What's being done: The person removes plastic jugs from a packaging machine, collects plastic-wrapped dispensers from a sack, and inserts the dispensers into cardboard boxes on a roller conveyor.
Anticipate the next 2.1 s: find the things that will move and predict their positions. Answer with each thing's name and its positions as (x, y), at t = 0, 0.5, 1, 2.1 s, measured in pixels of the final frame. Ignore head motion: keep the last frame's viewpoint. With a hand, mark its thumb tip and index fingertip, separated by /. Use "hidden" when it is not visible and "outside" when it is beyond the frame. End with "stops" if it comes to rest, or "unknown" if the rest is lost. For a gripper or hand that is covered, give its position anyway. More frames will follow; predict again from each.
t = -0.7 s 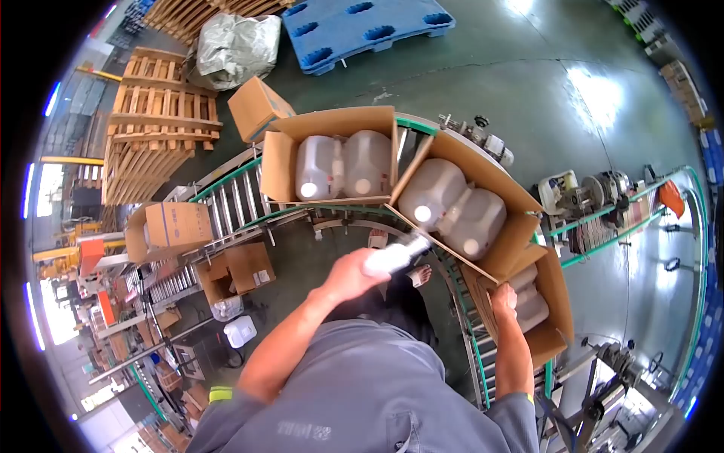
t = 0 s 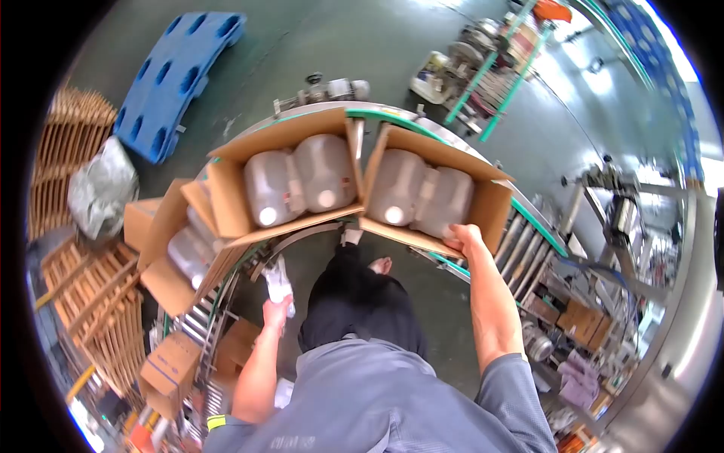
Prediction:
plastic-wrapped white dispenser: (278, 284) (363, 281) (496, 363) (536, 405)
open cardboard box with two jugs: (432, 193) (445, 254) stops
left hand: (291, 299)/(286, 297) (366, 299)/(356, 287) (483, 374)/(487, 359) (530, 412)/(530, 406)
right hand: (450, 225)/(453, 232) (484, 387)/(481, 385) (429, 439)/(428, 437) (488, 452)/(488, 450)

